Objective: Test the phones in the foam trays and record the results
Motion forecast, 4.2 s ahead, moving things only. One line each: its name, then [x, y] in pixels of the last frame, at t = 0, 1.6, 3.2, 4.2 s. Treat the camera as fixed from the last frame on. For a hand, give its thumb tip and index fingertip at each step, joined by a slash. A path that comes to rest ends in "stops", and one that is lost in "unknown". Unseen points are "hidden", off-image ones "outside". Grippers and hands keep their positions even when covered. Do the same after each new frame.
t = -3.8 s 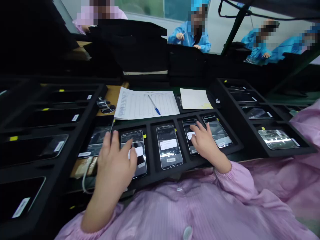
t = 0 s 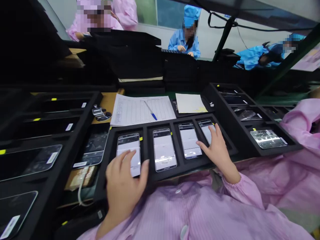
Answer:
right hand: [197, 140]/[208, 126] [216, 159]/[206, 151] [237, 151]/[227, 147] [220, 139]/[220, 131]

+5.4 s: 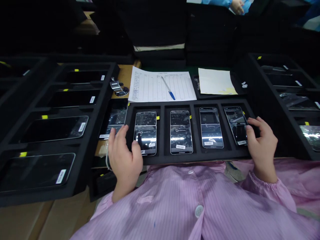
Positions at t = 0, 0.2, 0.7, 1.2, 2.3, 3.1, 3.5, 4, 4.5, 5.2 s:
smartphone with yellow tab: [146, 133] [146, 133] [146, 133] [146, 133] [146, 133] [146, 133] [146, 133] [138, 130] [147, 137] [146, 135]
left hand: [135, 141]/[128, 124] [135, 141]/[128, 124] [134, 141]/[127, 125] [134, 141]/[128, 126] [135, 141]/[129, 125] [134, 135]/[135, 122] [144, 111]/[144, 113] [145, 142]/[138, 125] [166, 146]/[155, 136] unknown
right hand: [249, 128]/[247, 122] [249, 128]/[247, 122] [249, 128]/[247, 122] [249, 128]/[246, 122] [249, 127]/[246, 122] [248, 129]/[245, 123] [238, 133]/[234, 128] [198, 152]/[194, 144] [185, 158]/[187, 163] [197, 153]/[200, 162]

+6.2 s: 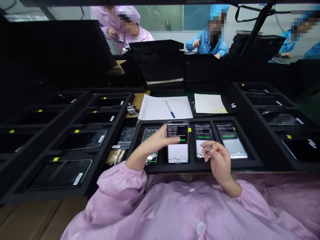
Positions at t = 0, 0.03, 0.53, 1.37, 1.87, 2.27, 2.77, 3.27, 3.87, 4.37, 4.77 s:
smartphone with yellow tab: [178, 141] [178, 142] [177, 129] [167, 131] [179, 146] [174, 138] stops
smartphone with yellow tab: [204, 139] [204, 139] [204, 139] [204, 139] [204, 139] [205, 146] [207, 144] [202, 127] [203, 144] stops
smartphone with yellow tab: [231, 141] [231, 141] [231, 141] [231, 141] [231, 141] [231, 141] [231, 141] [231, 141] [231, 141] [232, 139] [234, 124]
small metal test plug: [208, 148] [208, 153] hidden hidden hidden hidden [230, 152] [239, 147] [251, 140] [256, 148] [258, 155]
left hand: [179, 136]/[178, 129] [179, 142]/[178, 131] [184, 137]/[173, 129] [170, 138]/[167, 125] [185, 145]/[181, 129] [207, 129]/[199, 121] [208, 149]/[204, 133] [205, 131]/[195, 116] [210, 130]/[210, 118] [229, 121]/[226, 123] [239, 134]/[230, 122]
right hand: [209, 149]/[211, 157] [210, 149]/[213, 157] [185, 154]/[187, 156] [184, 157]/[185, 157] [189, 155]/[192, 157] unknown

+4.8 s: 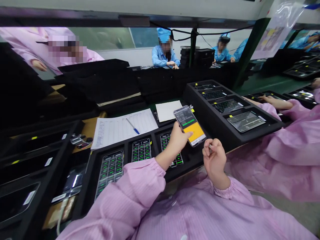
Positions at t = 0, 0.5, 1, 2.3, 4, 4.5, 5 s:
smartphone with yellow tab: [190, 125] [181, 119] [183, 125] [189, 141] stops
small metal test plug: [210, 146] [194, 143] [195, 146] hidden [180, 111] stops
left hand: [195, 133]/[187, 124] [188, 125]/[177, 120] [190, 130]/[180, 125] [99, 189]/[97, 179] [101, 160]/[102, 150] [117, 156]/[123, 148] [121, 166]/[120, 151]
right hand: [209, 147]/[215, 152] [192, 141]/[194, 149] [195, 142]/[197, 150] [171, 103]/[174, 102] [201, 134]/[201, 136] [201, 135]/[200, 136] [198, 135]/[197, 134]

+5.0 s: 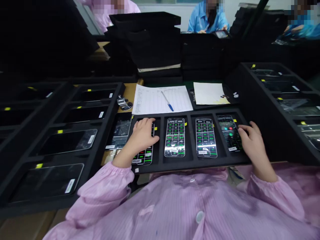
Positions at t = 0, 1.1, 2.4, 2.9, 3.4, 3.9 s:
left hand: [155, 135]/[155, 120] [180, 129]/[178, 109] [159, 119]/[157, 103] [143, 149]/[147, 138] [145, 154]/[150, 144] [145, 151]/[148, 136]
right hand: [241, 130]/[237, 128] [221, 138]/[213, 135] [196, 142]/[189, 134] [187, 145]/[180, 139] [208, 143]/[200, 137] [238, 140]/[229, 134]

